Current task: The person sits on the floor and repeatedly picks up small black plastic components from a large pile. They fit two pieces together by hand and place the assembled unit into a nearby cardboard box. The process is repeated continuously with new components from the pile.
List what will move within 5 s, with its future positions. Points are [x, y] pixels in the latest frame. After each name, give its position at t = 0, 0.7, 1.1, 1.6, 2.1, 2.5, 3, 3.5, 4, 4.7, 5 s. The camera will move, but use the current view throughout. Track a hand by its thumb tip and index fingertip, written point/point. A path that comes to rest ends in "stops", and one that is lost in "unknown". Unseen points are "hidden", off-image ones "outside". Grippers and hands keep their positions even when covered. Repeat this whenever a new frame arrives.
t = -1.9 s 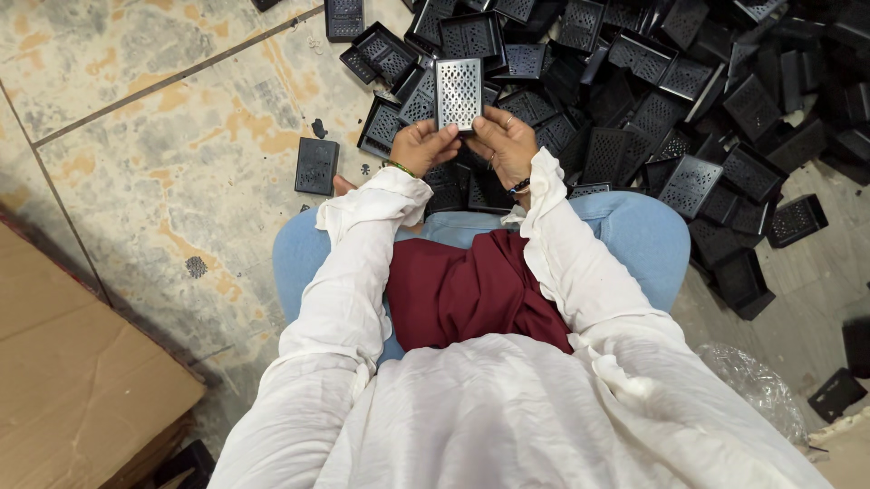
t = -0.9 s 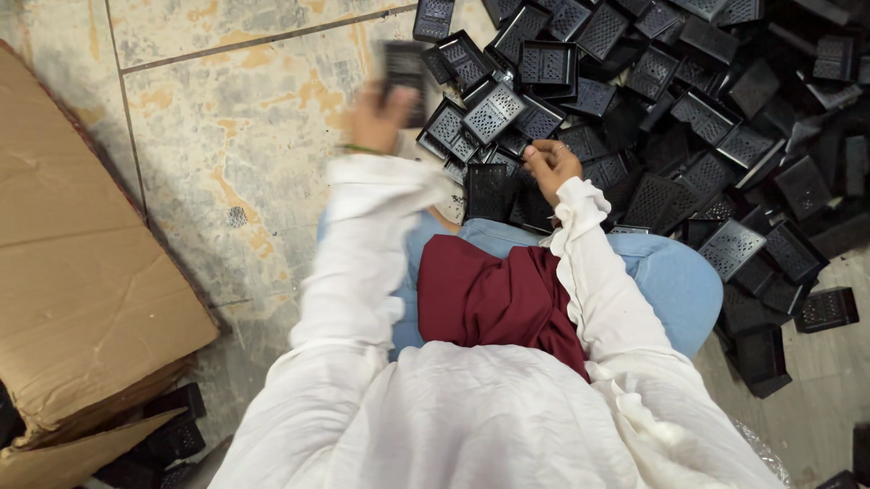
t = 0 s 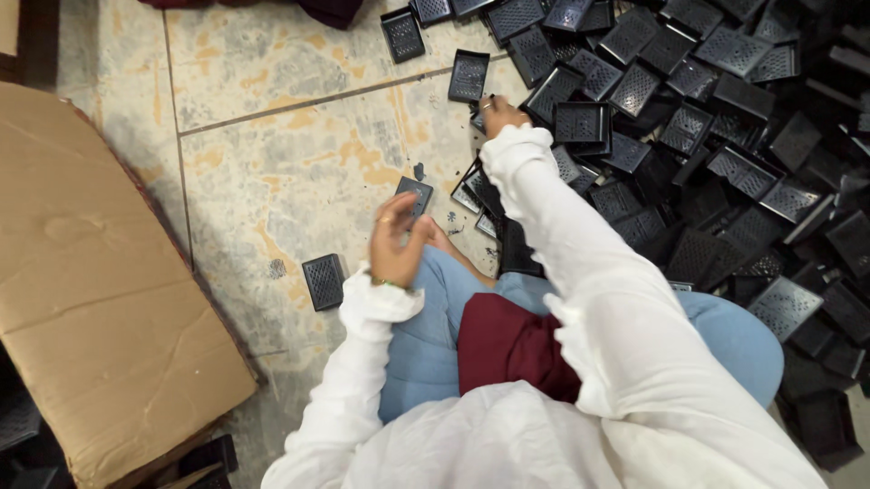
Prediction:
black perforated plastic case: [483, 120] [542, 222] [571, 269] [561, 231] [542, 241] [540, 241] [540, 233] [548, 208] [341, 286] [346, 294] [346, 294]
black perforated plastic case: hidden hidden hidden hidden hidden hidden hidden hidden hidden [596, 205] [504, 186]
left hand: [424, 222]/[412, 199] [559, 247]/[528, 196] [561, 231]/[575, 237] [562, 207]/[549, 219] [515, 177]/[547, 182] [502, 181]/[544, 184] [508, 180]/[540, 176] [536, 221]/[534, 205] [332, 288]/[331, 284] [507, 211]/[501, 177] [503, 153]/[518, 159]
right hand: [491, 129]/[482, 98] [564, 213]/[543, 205] [559, 239]/[560, 214] [538, 229]/[568, 207] [530, 241]/[541, 211] [526, 247]/[536, 215] [553, 226]/[544, 215] [561, 224]/[559, 206] [615, 158]/[641, 123] [638, 210]/[585, 213] [602, 185]/[601, 181]

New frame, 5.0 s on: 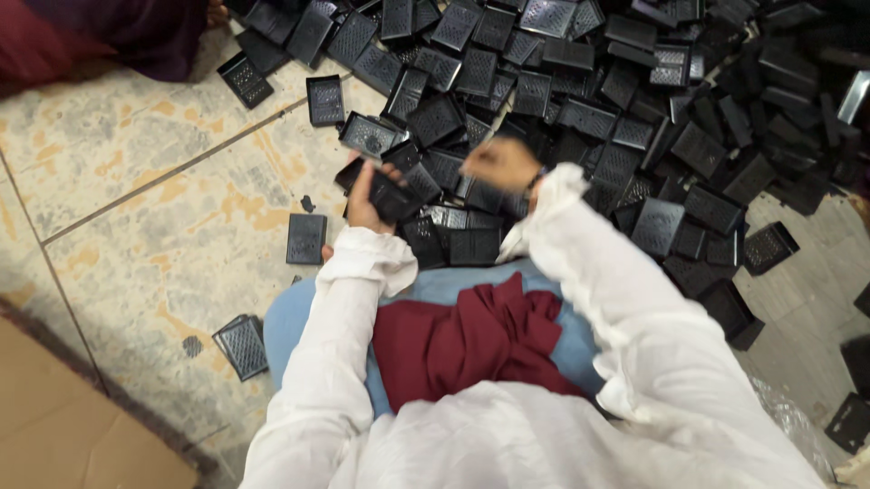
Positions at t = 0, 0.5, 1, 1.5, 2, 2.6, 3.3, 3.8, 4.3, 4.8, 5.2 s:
black perforated plastic case: [379, 192] [405, 214] [415, 218] [425, 224] [425, 220] [423, 213] [421, 197] [402, 235] [424, 296] [399, 307] [408, 276]
black plastic case half: hidden hidden hidden hidden hidden hidden [503, 204] [440, 217] hidden hidden hidden
left hand: [366, 162]/[385, 163] [410, 204]/[391, 190] [422, 207]/[408, 193] [432, 208]/[418, 194] [435, 204]/[421, 193] [433, 197]/[420, 186] [415, 151]/[421, 158] [357, 204]/[399, 183] [375, 262]/[406, 231] [355, 266]/[369, 232] [411, 290]/[406, 264]
right hand: [462, 165]/[464, 162] [502, 73]/[511, 32] [507, 83]/[526, 60] [469, 76]/[499, 47] [510, 144]/[518, 105] [497, 126]/[501, 90] [489, 211]/[513, 159] [426, 235]/[441, 189] [412, 290]/[430, 242] [444, 282]/[428, 263] [448, 267]/[442, 244]

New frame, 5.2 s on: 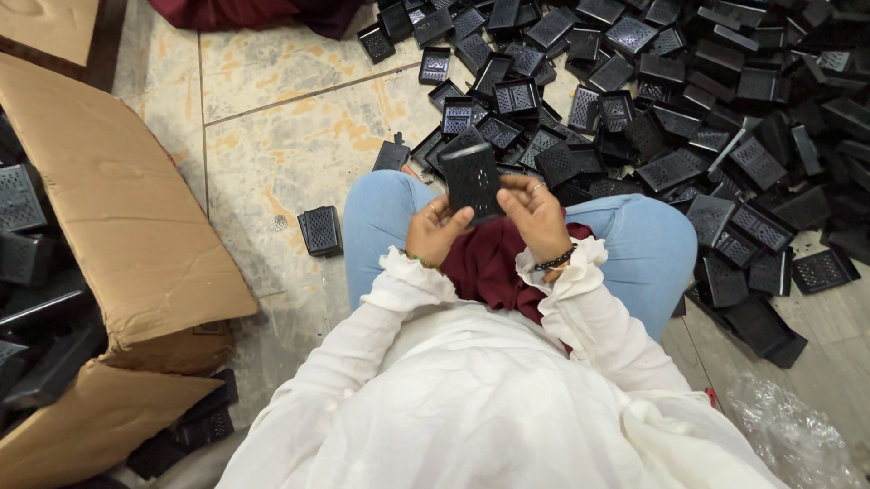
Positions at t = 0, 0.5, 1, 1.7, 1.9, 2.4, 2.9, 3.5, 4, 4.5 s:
black perforated plastic case: [470, 181] [362, 184] [311, 237] [311, 233] [311, 233] [311, 233] [311, 233] [311, 233] hidden hidden
black perforated plastic case: hidden hidden [523, 199] [472, 193] [469, 173] [471, 170] [486, 171] [492, 157] [371, 175] [315, 219]
black plastic case half: hidden hidden hidden hidden [548, 164] [521, 155] hidden hidden hidden hidden
left hand: [466, 212]/[467, 195] [352, 205]/[354, 203] [313, 239]/[307, 247] [479, 157]/[474, 153] [473, 132]/[484, 146] [431, 130]/[474, 129] [464, 137]/[490, 137] [483, 143]/[493, 146] [329, 176]/[318, 170] [306, 195]/[334, 207]
right hand: [503, 194]/[502, 178] [510, 180]/[517, 160] [541, 177]/[550, 167] [483, 184]/[490, 188] [528, 172]/[545, 159] [509, 164]/[529, 146] [478, 175]/[492, 160] [509, 168]/[507, 165] [373, 177]/[371, 187] [305, 209]/[345, 211]

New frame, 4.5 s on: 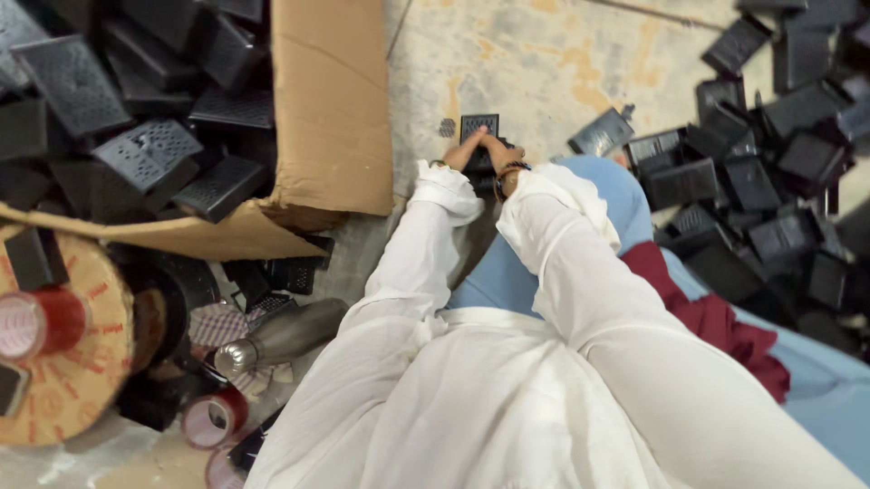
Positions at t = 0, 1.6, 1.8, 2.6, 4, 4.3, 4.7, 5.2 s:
black perforated plastic case: hidden hidden hidden hidden [719, 228] [716, 222] [701, 213] [704, 205]
right hand: [477, 124]/[509, 145] [494, 176]/[506, 152] [493, 178]/[503, 154] [574, 228]/[574, 216] [798, 228]/[815, 229] [727, 217]/[733, 201] [694, 212]/[728, 198] [688, 221]/[725, 212]

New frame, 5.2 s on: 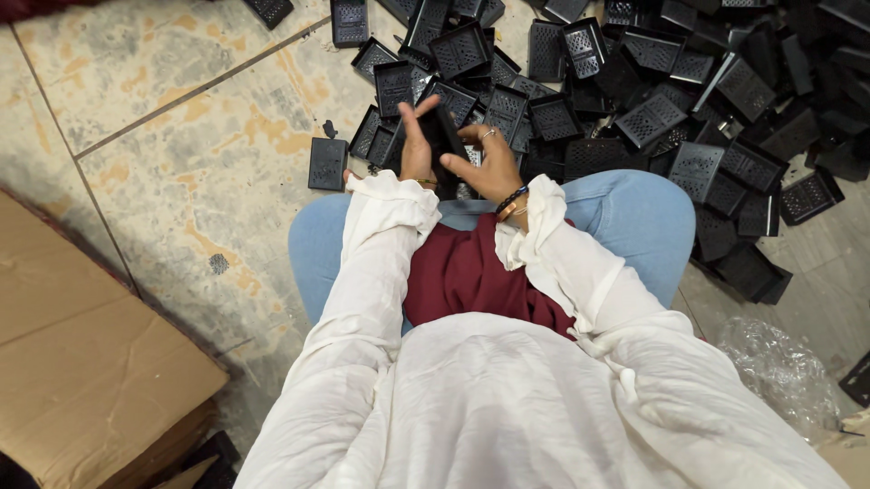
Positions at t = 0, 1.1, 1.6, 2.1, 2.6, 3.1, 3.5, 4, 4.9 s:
black perforated plastic case: [442, 143] [439, 140] [243, 170] [269, 267] stops
black perforated plastic case: hidden hidden [546, 44] [547, 49] [542, 64] [461, 142] [443, 125] [453, 133] [434, 128]
left hand: [399, 105]/[438, 95] [427, 112]/[436, 97] [247, 155]/[214, 160] [250, 239]/[209, 235] [465, 123]/[456, 111] [452, 96]/[442, 98] [393, 91]/[434, 81] [414, 98]/[447, 95] [413, 97]/[427, 85]
right hand: [448, 160]/[464, 131] [459, 150]/[463, 128] [510, 52]/[547, 22] [522, 67]/[555, 29] [531, 82]/[554, 61] [459, 155]/[470, 136] [466, 134]/[475, 109] [452, 140]/[468, 115] [460, 135]/[454, 124]

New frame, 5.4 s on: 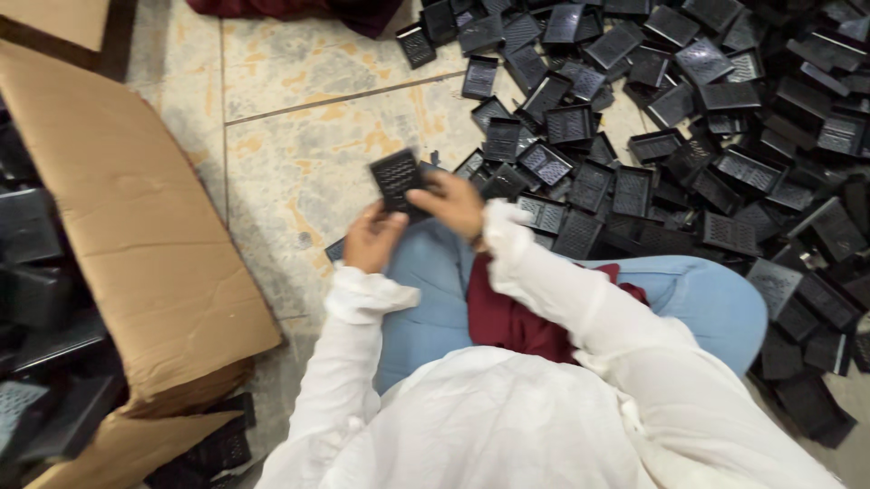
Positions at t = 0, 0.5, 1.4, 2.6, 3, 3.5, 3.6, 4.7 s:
black perforated plastic case: [400, 185] [342, 244] [279, 252] hidden hidden hidden hidden hidden
black plastic case half: hidden hidden hidden hidden hidden [485, 192] [507, 186] [481, 177]
left hand: [396, 214]/[392, 199] [359, 243]/[346, 232] [289, 243]/[249, 239] unknown
right hand: [410, 198]/[409, 184] [338, 256]/[355, 243] [326, 223]/[333, 220] [490, 192]/[491, 180] [576, 218]/[586, 200] [497, 193]/[473, 161] [516, 208]/[508, 157] [572, 211]/[561, 208]

